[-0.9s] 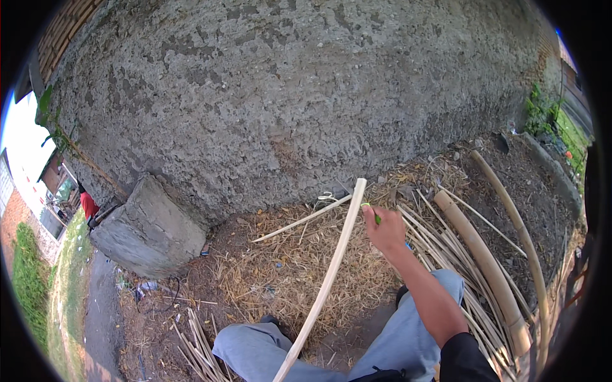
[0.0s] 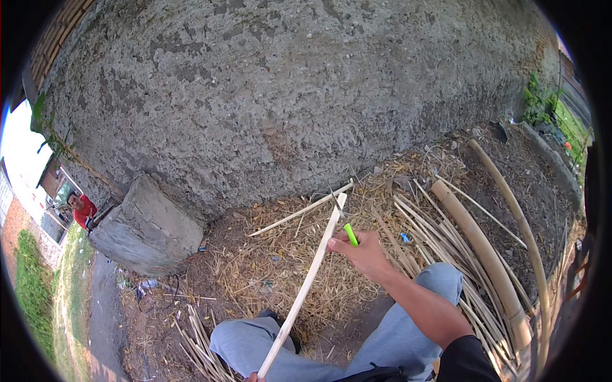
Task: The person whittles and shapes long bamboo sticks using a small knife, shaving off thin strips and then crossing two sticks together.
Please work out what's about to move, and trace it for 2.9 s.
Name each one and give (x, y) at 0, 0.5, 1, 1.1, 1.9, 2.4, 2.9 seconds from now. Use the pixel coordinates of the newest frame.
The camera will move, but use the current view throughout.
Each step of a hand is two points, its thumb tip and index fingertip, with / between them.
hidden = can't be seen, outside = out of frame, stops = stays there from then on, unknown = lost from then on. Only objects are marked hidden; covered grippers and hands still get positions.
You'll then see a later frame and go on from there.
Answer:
long pale flat bamboo strip: (301, 298) (300, 302) (298, 305) (297, 305) (286, 308) (224, 323) (282, 117)
small knife with green handle: (346, 224) (341, 233) (356, 218) (357, 218) (373, 211) (333, 265) (353, 241)
left hand: (259, 380)/(258, 379) (260, 380)/(259, 379) (258, 380)/(257, 380) (258, 380)/(257, 379) (247, 379)/(245, 374) (204, 336)/(200, 331) (275, 267)/(264, 243)
right hand: (332, 240)/(331, 244) (331, 249)/(332, 259) (342, 234)/(337, 238) (342, 233)/(339, 237) (349, 230)/(354, 231) (337, 268)/(334, 256) (328, 248)/(334, 248)

